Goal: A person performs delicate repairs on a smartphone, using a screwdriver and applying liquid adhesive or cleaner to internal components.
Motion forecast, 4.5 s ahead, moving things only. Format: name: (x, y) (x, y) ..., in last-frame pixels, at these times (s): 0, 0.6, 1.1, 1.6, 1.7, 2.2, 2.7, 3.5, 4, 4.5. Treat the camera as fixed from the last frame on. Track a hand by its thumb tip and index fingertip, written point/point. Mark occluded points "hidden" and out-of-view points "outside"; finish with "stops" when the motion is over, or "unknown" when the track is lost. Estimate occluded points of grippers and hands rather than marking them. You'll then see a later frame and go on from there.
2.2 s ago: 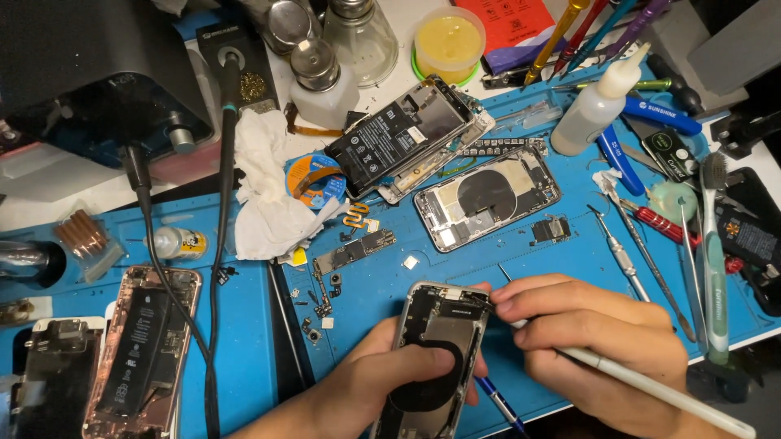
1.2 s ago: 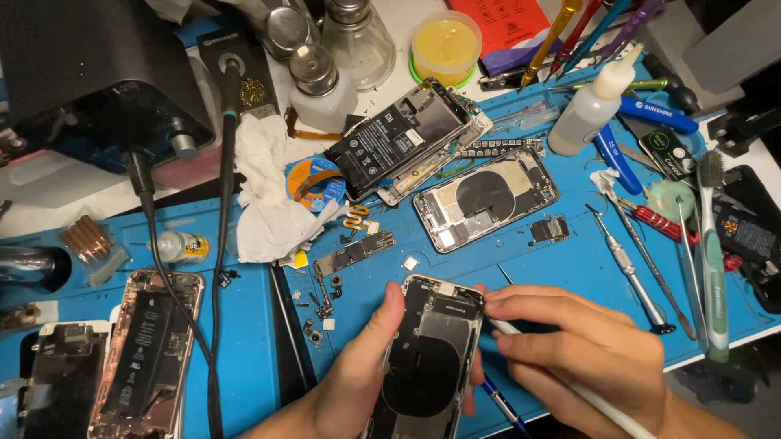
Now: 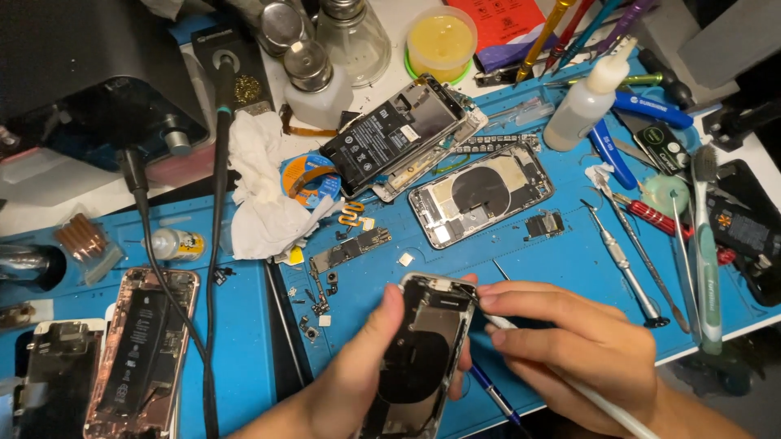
opened phone housing with black charging coil: (417, 362) (405, 346) (405, 344) (407, 347) (407, 347) (409, 351) (415, 352) (421, 337) (422, 336) (403, 350)
white pencil-like stick: (580, 387) (548, 274) (529, 258) stops
gray-blue precision screwdriver: hidden (545, 327) (553, 324) (552, 322) (551, 322) (549, 323) (543, 327) (535, 341) (533, 336) (511, 345)
left hand: (390, 283)/(474, 284) (371, 261)/(459, 262) (375, 260)/(461, 299) (383, 270)/(456, 262) (384, 271)/(456, 263) (404, 295)/(459, 298) (422, 312)/(447, 262) (419, 345)/(442, 274) (429, 348)/(445, 279) (417, 372)/(459, 313)
right hand: (508, 353)/(494, 339) (559, 322)/(554, 276) (544, 346)/(537, 308) (539, 344)/(532, 302) (536, 342)/(529, 303) (538, 348)/(529, 306) (538, 343)/(533, 309) (526, 353)/(518, 330) (519, 361)/(520, 344) (514, 346)/(482, 341)

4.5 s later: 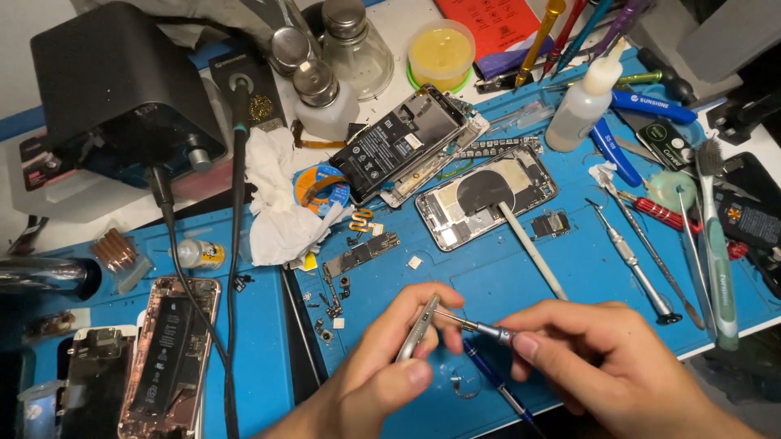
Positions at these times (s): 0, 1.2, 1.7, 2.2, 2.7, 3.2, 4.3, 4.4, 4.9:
opened phone housing with black charging coil: (410, 344) (366, 414) (369, 405) (368, 406) (378, 412) (377, 410) (376, 363) (387, 354) (391, 355)
gray-blue precision screwdriver: (519, 341) (496, 366) (485, 363) (477, 341) (482, 343) (477, 343) (528, 290) stops
left hand: (422, 362)/(464, 309) (417, 326)/(374, 393) (413, 324)/(373, 386) (410, 315)/(376, 363) (417, 328)/(382, 371) (416, 330)/(380, 370) (365, 294)/(419, 319) (366, 289)/(424, 316) (361, 277)/(450, 304)
right hand: (521, 342)/(490, 339) (477, 382)/(485, 383) (461, 393)/(471, 379) (468, 337)/(471, 367) (470, 341)/(464, 363) (453, 364)/(457, 368) (552, 301)/(541, 289) (607, 271)/(596, 261) (651, 242)/(650, 238)

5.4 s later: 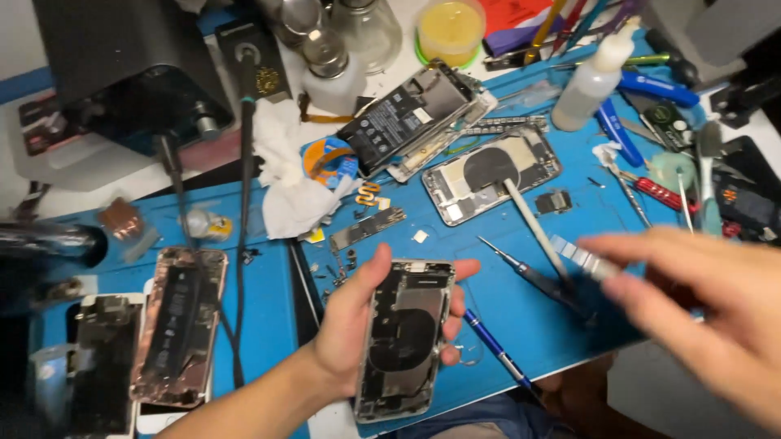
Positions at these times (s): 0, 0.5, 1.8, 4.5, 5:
opened phone housing with black charging coil: (405, 340) (405, 342) (408, 349) hidden (392, 302)
silver precision screwdriver: (598, 265) (519, 306) (520, 311) (618, 233) (618, 233)
red-handled craft knife: (665, 195) (665, 195) (665, 195) (665, 195) (687, 145)
left hand: (388, 244)/(477, 268) (388, 246)/(479, 268) (412, 264)/(469, 262) unknown
right hand: (612, 277)/(585, 241) (511, 317)/(489, 295) (504, 317)/(484, 299) (649, 179)/(633, 148) (679, 148)/(677, 114)

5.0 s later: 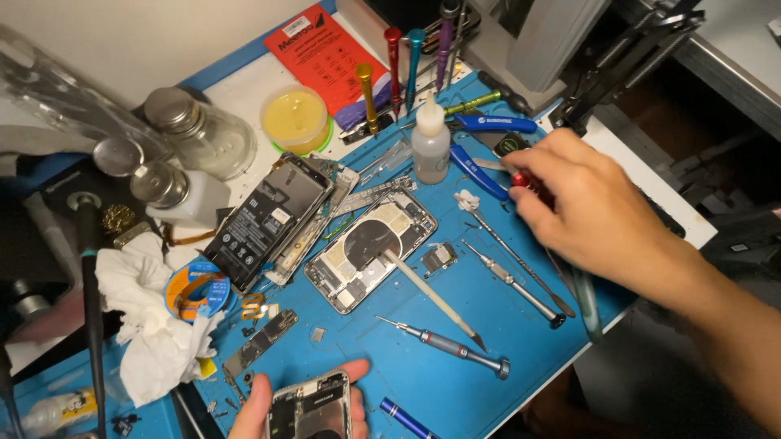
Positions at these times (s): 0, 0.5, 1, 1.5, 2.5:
opened phone housing with black charging coil: (311, 412) (294, 438) outside outside outside
red-handled craft knife: (527, 182) (538, 216) (394, 378) (383, 383) (358, 380)
left hand: (260, 364)/(364, 367) (242, 350)/(350, 343) (239, 357)/(350, 340) (239, 377)/(342, 339) (268, 396)/(347, 352)
right hand: (517, 190)/(507, 158) (564, 149)/(548, 162) (387, 394)/(366, 374) (365, 398)/(350, 383) (378, 407)/(380, 404)

